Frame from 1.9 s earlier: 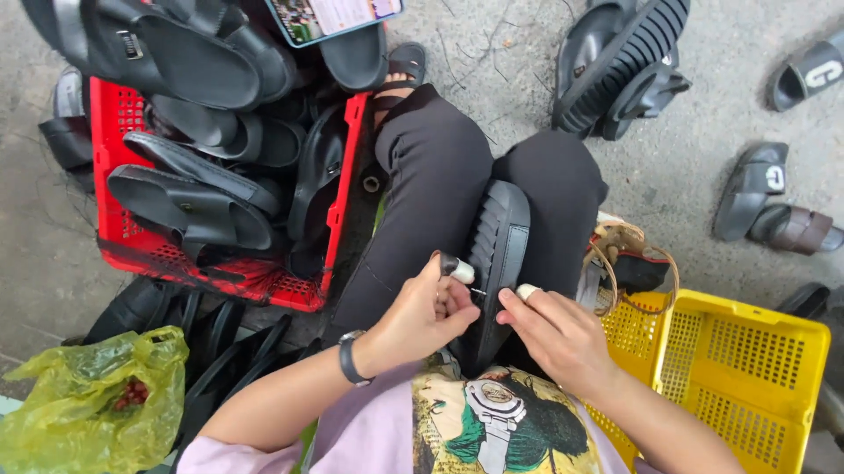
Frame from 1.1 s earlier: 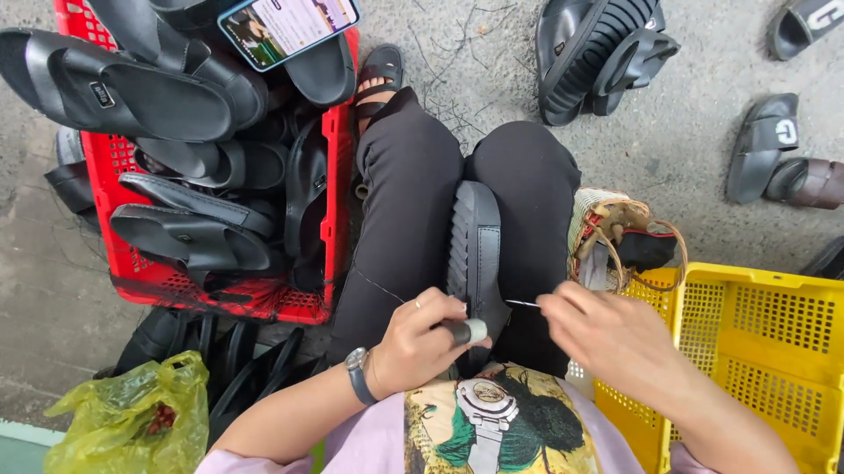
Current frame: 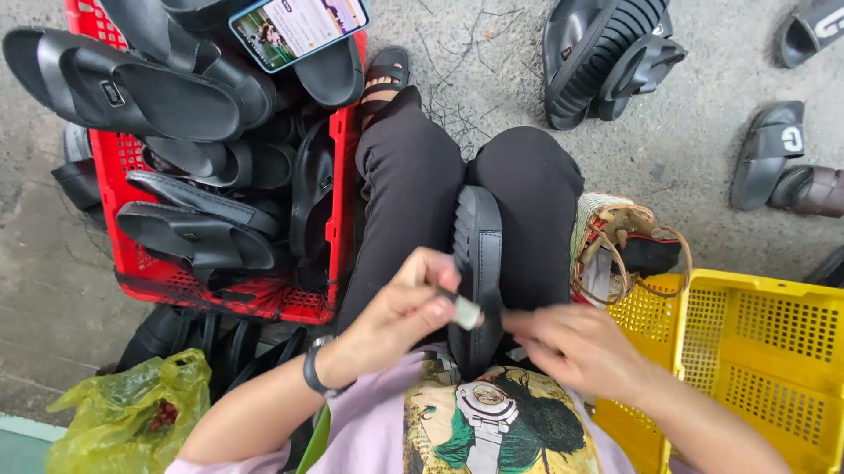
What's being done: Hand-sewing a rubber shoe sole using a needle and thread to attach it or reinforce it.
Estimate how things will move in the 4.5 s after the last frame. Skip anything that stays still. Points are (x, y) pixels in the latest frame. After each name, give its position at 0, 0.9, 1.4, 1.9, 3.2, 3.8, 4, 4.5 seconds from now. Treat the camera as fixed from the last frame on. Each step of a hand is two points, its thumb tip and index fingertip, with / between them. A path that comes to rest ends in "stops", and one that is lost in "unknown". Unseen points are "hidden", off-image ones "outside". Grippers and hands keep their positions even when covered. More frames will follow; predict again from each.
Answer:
stitching awl with wooden handle: (520, 316) (518, 302) (510, 298) (574, 313) (523, 294) (523, 291) (502, 282) (501, 289)
black sewing thread: hidden (376, 261) (369, 285) (394, 278) (430, 244) (378, 251) hidden hidden
left hand: (451, 308)/(475, 315) (474, 314)/(461, 245) (446, 319)/(463, 300) (493, 304)/(476, 309) (367, 143)/(363, 177) (475, 304)/(456, 250) (473, 303)/(457, 245) (460, 340)/(445, 330)
right hand: (518, 339)/(507, 306) (531, 303)/(496, 288) (506, 309)/(504, 286) (588, 327)/(546, 306) (522, 309)/(505, 278) (536, 295)/(498, 279) (509, 288)/(495, 279) (510, 301)/(490, 280)

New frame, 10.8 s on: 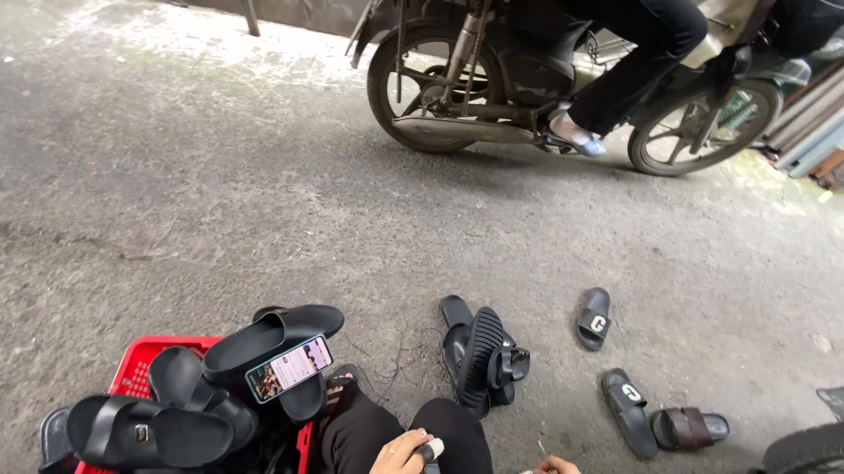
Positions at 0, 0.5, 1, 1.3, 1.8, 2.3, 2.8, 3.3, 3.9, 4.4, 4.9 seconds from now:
black rubber slide sandal: (430, 466) outside outside outside outside outside outside outside outside outside outside
left hand: (438, 455)/(439, 440) outside/(430, 446) outside/(441, 439) (447, 469)/(443, 444) (455, 464)/(448, 443) outside/(419, 460) outside/(416, 460) outside/(417, 462) outside outside outside

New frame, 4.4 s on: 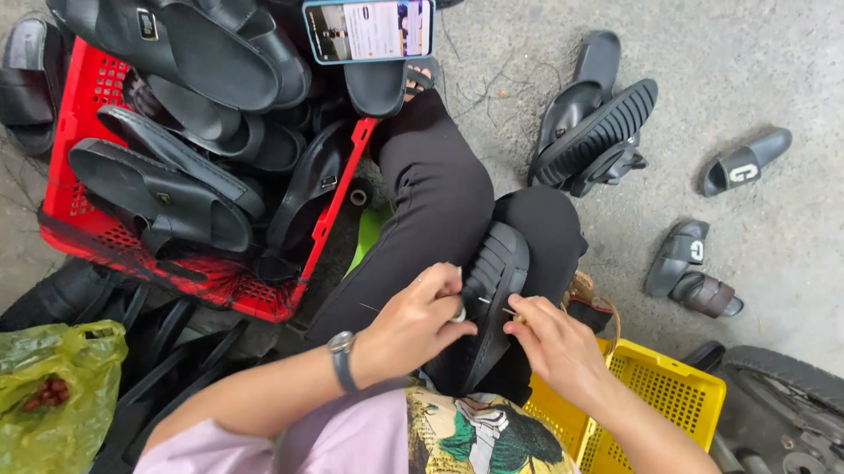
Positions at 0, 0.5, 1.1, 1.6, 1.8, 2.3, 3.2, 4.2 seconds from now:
black rubber slide sandal: (485, 305) (486, 308) (488, 311) (501, 312) (497, 309) (512, 310) (491, 309) (482, 312)
stitching awl with wooden handle: (516, 315) (530, 311) (514, 315) (533, 331) (622, 331) (546, 353) (536, 314) (528, 309)
black sewing thread: (372, 307) (375, 292) (359, 302) (387, 297) (517, 320) (497, 331) (413, 239) (413, 239)
left hand: (480, 335)/(453, 317) (480, 322)/(464, 296) (474, 325)/(457, 296) (501, 324)/(490, 339) (486, 339)/(464, 352) (507, 319)/(502, 329) (486, 315)/(474, 282) (489, 320)/(476, 272)
right hand: (512, 325)/(511, 299) (537, 316)/(503, 304) (506, 324)/(507, 307) (543, 347)/(526, 328) (623, 343)/(617, 337) (529, 353)/(519, 339) (541, 321)/(517, 299) (532, 319)/(511, 301)

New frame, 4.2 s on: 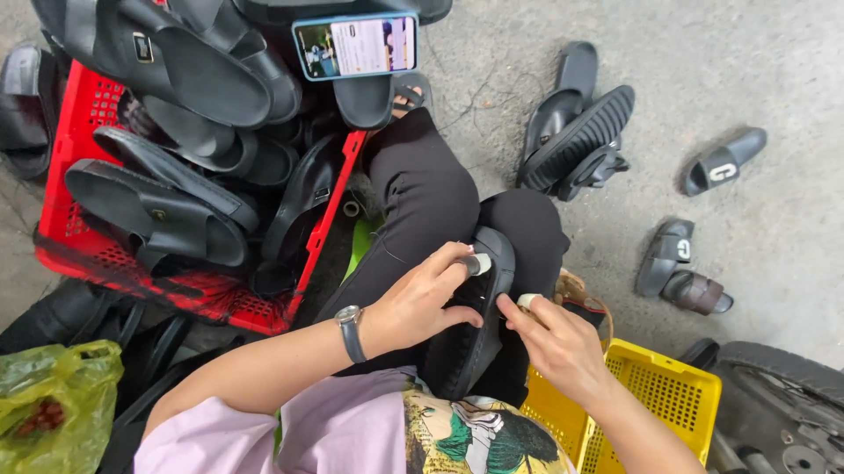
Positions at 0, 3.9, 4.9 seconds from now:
stitching awl with wooden handle: (520, 308) (533, 294) (515, 298)
left hand: (482, 320)/(468, 273) (493, 302)/(463, 275) (473, 312)/(485, 306)
right hand: (524, 318)/(503, 301) (533, 308)/(509, 284) (506, 306)/(512, 284)

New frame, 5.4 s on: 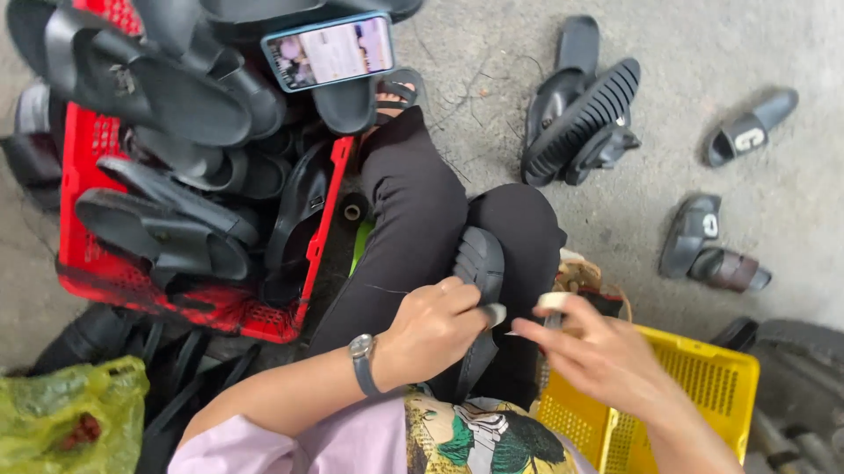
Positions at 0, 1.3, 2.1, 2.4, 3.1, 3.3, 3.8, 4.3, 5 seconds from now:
stitching awl with wooden handle: (543, 328) (522, 308) (520, 299) (495, 291) (524, 314) (533, 321) (696, 306) (610, 297) (520, 288)
black sewing thread: (388, 290) (453, 244) hidden hidden hidden (378, 275) (525, 298) (461, 272) (386, 241)
left hand: (482, 308)/(471, 322) (432, 155)/(430, 186) (468, 305)/(454, 271) (467, 305)/(452, 272) (469, 298)/(457, 295) (479, 298)/(480, 309) (470, 319)/(434, 308) (503, 186)/(481, 222) (477, 301)/(450, 275)
right hand: (558, 334)/(523, 317) (512, 314)/(501, 283) (530, 299)/(494, 285) (495, 301)/(489, 289) (551, 316)/(513, 288) (547, 325)/(519, 307) (723, 296)/(700, 267) (520, 309)/(507, 303) (524, 299)/(494, 279)

